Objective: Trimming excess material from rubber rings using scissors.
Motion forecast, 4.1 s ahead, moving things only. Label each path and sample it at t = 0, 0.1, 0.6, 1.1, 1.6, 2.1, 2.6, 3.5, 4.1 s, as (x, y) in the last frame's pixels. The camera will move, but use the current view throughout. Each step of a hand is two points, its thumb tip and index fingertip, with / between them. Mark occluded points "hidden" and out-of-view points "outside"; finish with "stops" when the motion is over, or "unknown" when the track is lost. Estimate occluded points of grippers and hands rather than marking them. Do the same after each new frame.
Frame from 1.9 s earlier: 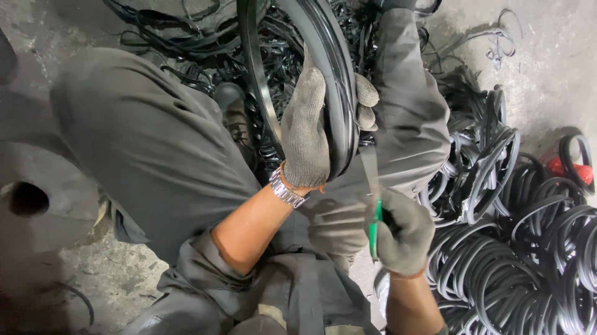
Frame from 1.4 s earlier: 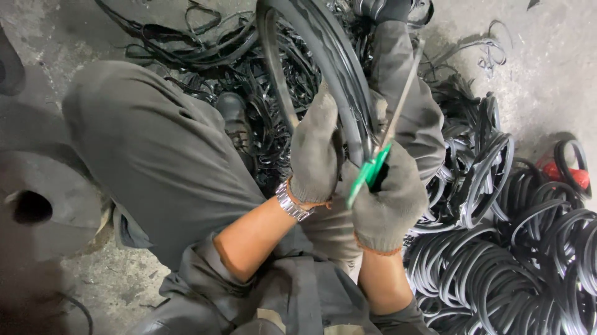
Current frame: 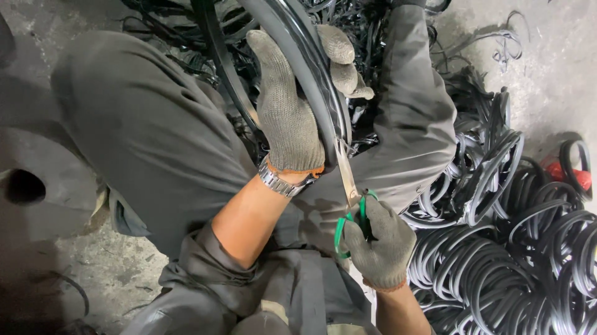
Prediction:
black rubber ring: (303, 58) (303, 58) (310, 58) (311, 60) (309, 61) (312, 61) (317, 61) (333, 60) (361, 83)
green-handled scissors: (353, 195) (353, 193) (354, 176) (352, 170) (355, 170) (362, 175) (360, 171) (374, 147) (410, 131)
left hand: (251, 44)/(341, 64) (249, 41)/(342, 66) (259, 41)/(346, 64) (259, 45)/(339, 56) (263, 45)/(342, 62) (270, 47)/(346, 70) (280, 48)/(351, 79) (319, 70)/(361, 66) (360, 87)/(376, 68)
right hand: (352, 218)/(355, 207) (351, 213)/(358, 202) (347, 199)/(368, 178) (342, 195)/(370, 169) (348, 197)/(371, 173) (356, 199)/(376, 180) (357, 197)/(379, 173) (366, 177)/(385, 162) (408, 159)/(417, 140)

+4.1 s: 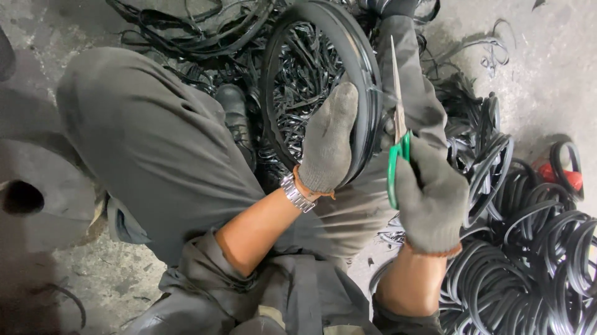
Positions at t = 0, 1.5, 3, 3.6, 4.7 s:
black rubber ring: (350, 86) (320, 67) (311, 68) (313, 69) (337, 74)
green-handled scissors: (400, 130) (367, 175) (347, 183) (349, 181) (404, 161)
left hand: (348, 90)/(364, 71) (283, 57)/(351, 85) (273, 54)/(339, 75) (281, 58)/(343, 83) (311, 70)/(353, 75)
right hand: (400, 158)/(408, 139) (351, 189)/(366, 175) (340, 206)/(366, 185) (342, 203)/(369, 181) (394, 188)/(398, 168)

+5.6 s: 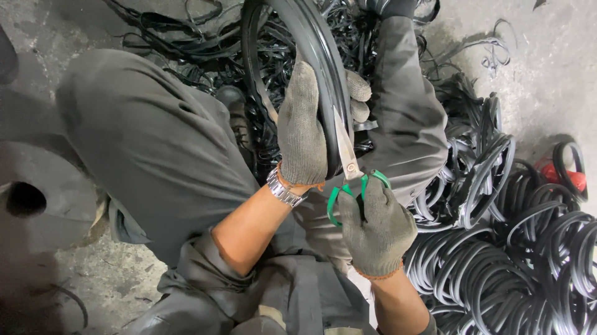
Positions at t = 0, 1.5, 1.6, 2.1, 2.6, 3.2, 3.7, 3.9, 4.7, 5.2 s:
black rubber ring: (326, 73) (331, 93) (321, 99) (312, 89) (309, 84) (308, 86) (296, 81) (296, 80) (296, 79) (318, 88)
green-handled scissors: (351, 169) (360, 186) (352, 187) (331, 193) (329, 188) (346, 180) (325, 195) (324, 193) (321, 191) (347, 162)
left hand: (302, 73)/(341, 66) (319, 82)/(334, 72) (306, 86)/(321, 88) (296, 81)/(310, 73) (295, 82)/(305, 70) (288, 91)/(296, 77) (278, 83)/(288, 72) (279, 83)/(288, 71) (283, 99)/(282, 75) (305, 91)/(316, 84)
right hand: (344, 192)/(368, 173) (349, 205)/(360, 194) (348, 207)/(357, 192) (330, 216)/(338, 197) (324, 214)/(334, 197) (345, 202)/(350, 186) (325, 218)/(335, 201) (321, 219)/(332, 199) (321, 217)/(329, 195) (347, 185)/(351, 166)

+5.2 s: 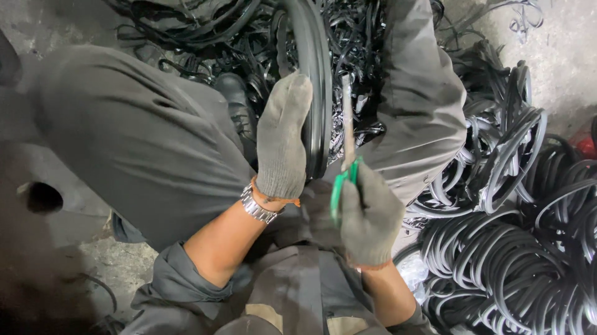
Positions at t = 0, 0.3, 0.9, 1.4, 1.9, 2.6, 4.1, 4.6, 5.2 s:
black rubber ring: (314, 79) (303, 77) (297, 78) (296, 76) (296, 77) (298, 80) (303, 85) (299, 80) (299, 81)
green-handled scissors: (349, 156) (347, 175) (328, 191) (326, 190) (325, 189) (327, 183) (337, 193) (328, 195) (327, 191)
left hand: (299, 83)/(314, 75) (282, 80)/(292, 64) (275, 85)/(280, 66) (290, 100)/(282, 69) (287, 100)/(284, 69) (284, 85)/(290, 67) (282, 84)/(294, 70) (285, 100)/(284, 70) (280, 83)/(290, 67)
right hand: (349, 180)/(354, 161) (347, 197)/(352, 177) (328, 218)/(336, 196) (324, 217)/(332, 198) (326, 217)/(333, 196) (325, 211)/(335, 192) (338, 217)/(343, 196) (329, 220)/(336, 199) (326, 216)/(335, 194)

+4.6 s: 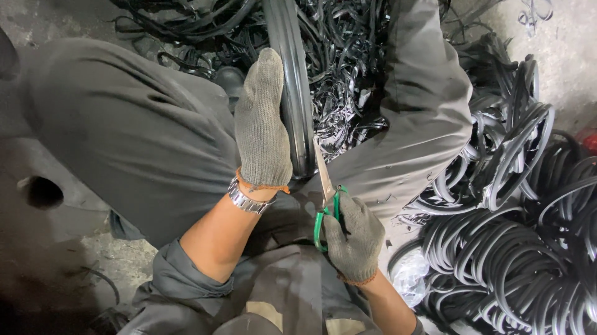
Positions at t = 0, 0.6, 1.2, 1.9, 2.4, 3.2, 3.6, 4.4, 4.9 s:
black rubber ring: (293, 71) (292, 72) (301, 76) (303, 76) (295, 76) (303, 77) (296, 70) (295, 69) (305, 73)
green-handled scissors: (328, 190) (327, 186) (344, 182) (331, 184) (326, 180) (344, 172) (330, 185) (328, 183) (333, 173)
left hand: (279, 92)/(276, 61) (272, 75)/(283, 57) (282, 78)/(287, 62) (282, 76)/(291, 63) (284, 85)/(287, 65) (276, 82)/(289, 65) (278, 87)/(276, 59) (291, 92)/(283, 57) (287, 75)/(302, 65)
right hand: (330, 215)/(337, 193) (327, 212)/(335, 189) (345, 207)/(352, 187) (331, 210)/(336, 194) (325, 205)/(336, 186) (346, 197)/(352, 175) (332, 210)/(339, 187) (328, 208)/(336, 186) (335, 196)/(342, 175)

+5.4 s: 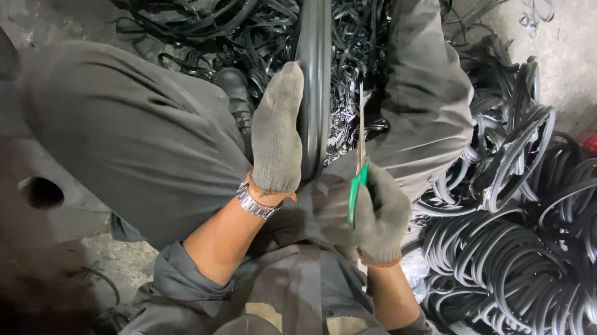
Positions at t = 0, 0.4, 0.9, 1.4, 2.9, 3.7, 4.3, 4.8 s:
black rubber ring: (314, 74) (300, 72) (299, 71) (297, 72) (304, 78) (301, 70) (300, 72) (306, 76)
green-handled scissors: (361, 161) (333, 189) (328, 188) (326, 179) (348, 172) (335, 184) (333, 172) (366, 134)
left hand: (290, 76)/(307, 64) (278, 69)/(292, 60) (275, 63)/(299, 62) (283, 83)/(288, 64) (284, 75)/(307, 75) (279, 68)/(298, 64) (279, 71)/(292, 59) (286, 81)/(302, 69)
right hand: (358, 183)/(361, 162) (336, 213)/(339, 195) (328, 210)/(334, 191) (326, 206)/(336, 185) (348, 196)/(351, 176) (337, 209)/(342, 187) (331, 197)/(339, 182) (364, 157)/(370, 139)

